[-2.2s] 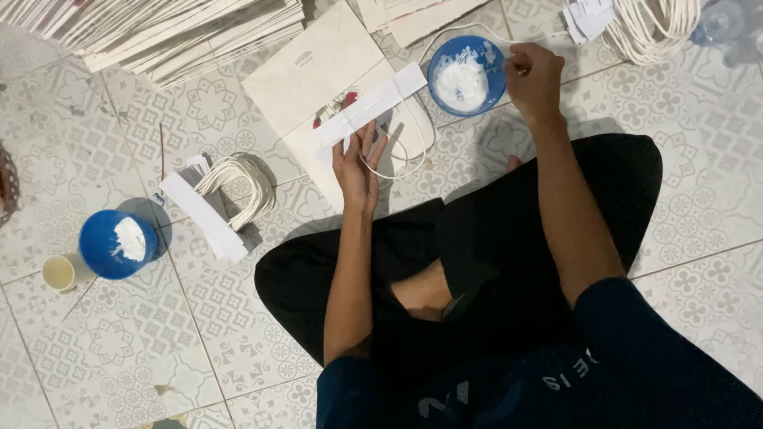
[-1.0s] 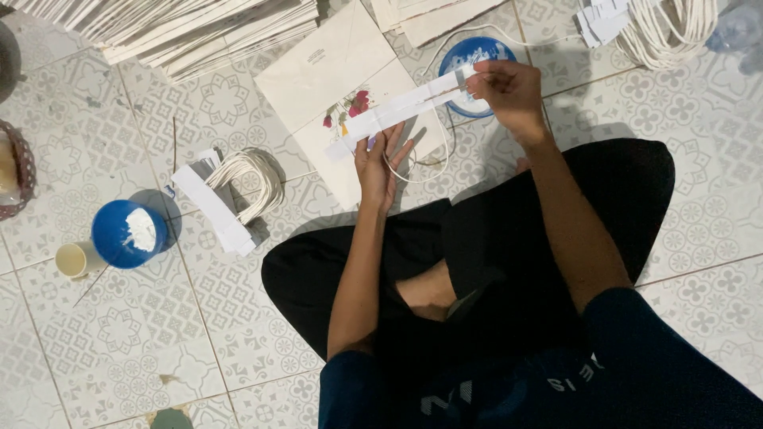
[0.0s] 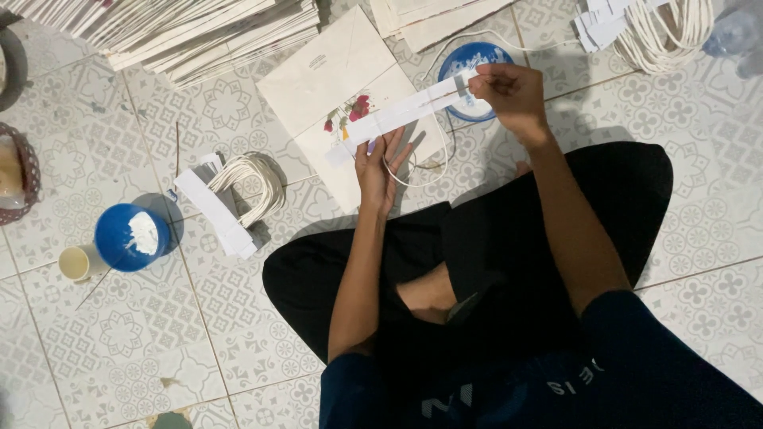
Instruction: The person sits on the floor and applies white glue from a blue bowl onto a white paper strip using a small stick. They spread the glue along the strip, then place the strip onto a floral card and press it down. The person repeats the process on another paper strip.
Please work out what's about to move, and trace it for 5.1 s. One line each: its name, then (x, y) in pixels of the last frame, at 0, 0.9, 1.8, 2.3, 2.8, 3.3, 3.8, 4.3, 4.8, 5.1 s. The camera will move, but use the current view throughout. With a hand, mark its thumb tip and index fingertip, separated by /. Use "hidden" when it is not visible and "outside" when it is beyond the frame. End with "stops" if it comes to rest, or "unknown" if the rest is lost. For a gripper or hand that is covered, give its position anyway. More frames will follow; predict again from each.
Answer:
thin glue stick: (451, 93) (460, 93) (459, 92) (504, 67) (501, 83) (502, 76) (470, 94) (473, 91) stops
right hand: (474, 87)/(477, 70) (484, 87)/(487, 71) (487, 88)/(488, 62) (527, 66)/(540, 35) (510, 83)/(508, 62) (535, 65)/(547, 49) (497, 85)/(501, 64) (496, 86)/(500, 65) (498, 83)/(505, 60) (503, 85)/(509, 63)

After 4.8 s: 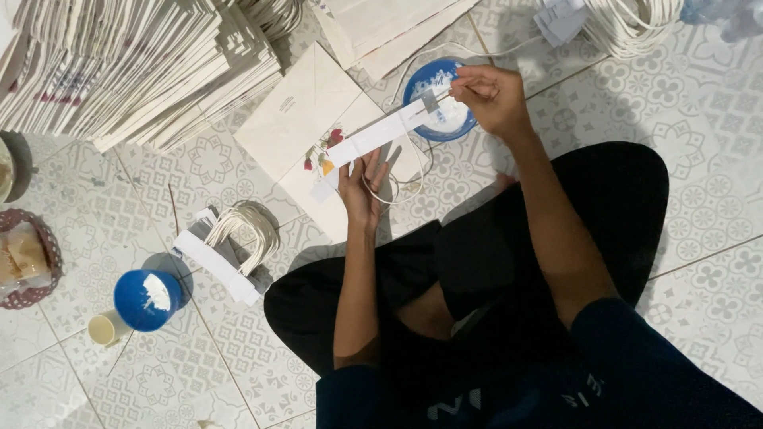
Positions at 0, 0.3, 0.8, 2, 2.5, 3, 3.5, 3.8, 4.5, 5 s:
white paper strip with cord handle: (378, 133) (379, 133) (381, 134) (376, 128) (401, 125) (404, 126) (405, 125) (405, 124) (410, 129) (410, 139)
thin glue stick: (435, 104) (439, 103) (439, 103) (478, 71) (398, 123) (395, 123) (395, 123) (395, 121) (398, 122) (404, 122)
left hand: (355, 162)/(357, 159) (356, 161)/(358, 158) (358, 162)/(362, 156) (356, 153)/(361, 152) (385, 145)/(386, 141) (389, 145)/(389, 142) (386, 145)/(388, 141) (385, 144)/(387, 144) stops
right hand: (455, 94)/(457, 71) (461, 94)/(462, 72) (462, 95)/(463, 71) (500, 65)/(508, 47) (419, 113)/(426, 97) (414, 116)/(420, 101) (415, 115)/(421, 99) (416, 114)/(421, 99) (419, 113)/(413, 109) (423, 113)/(417, 116)

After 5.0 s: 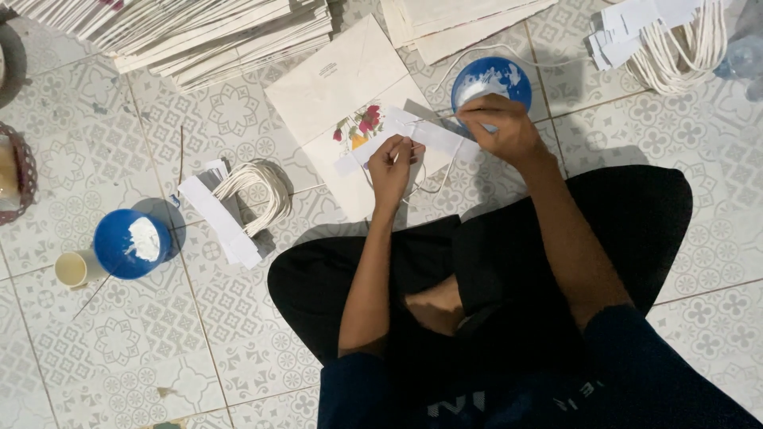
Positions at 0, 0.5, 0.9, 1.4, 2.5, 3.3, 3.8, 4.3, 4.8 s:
white paper strip with cord handle: (434, 136) (424, 146) (420, 149) (418, 155) (429, 169) stops
thin glue stick: (441, 117) (454, 105) (438, 123) (437, 128) stops
left hand: (407, 139)/(412, 141) (399, 146)/(404, 145) (399, 156)/(406, 152) (396, 159)/(403, 150) (407, 163)/(412, 153) stops

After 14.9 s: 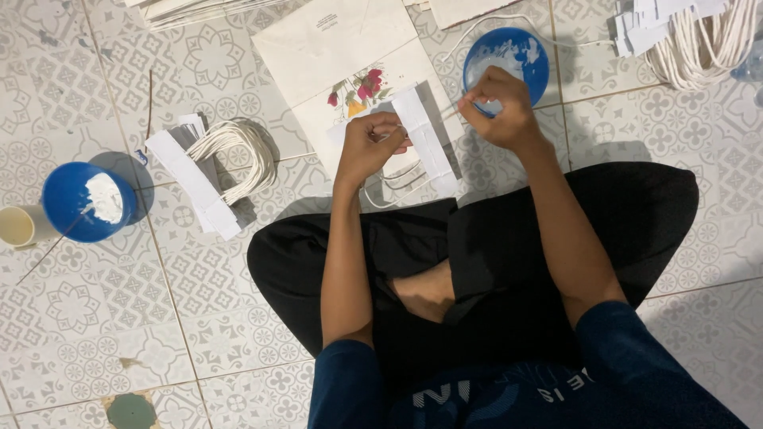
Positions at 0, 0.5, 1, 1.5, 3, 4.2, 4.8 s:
left hand: (403, 134)/(405, 123) (401, 134)/(401, 123) (400, 134)/(402, 124) (402, 135)/(402, 125) (400, 133)/(400, 124) (391, 125)/(390, 116) (392, 126)/(391, 118)

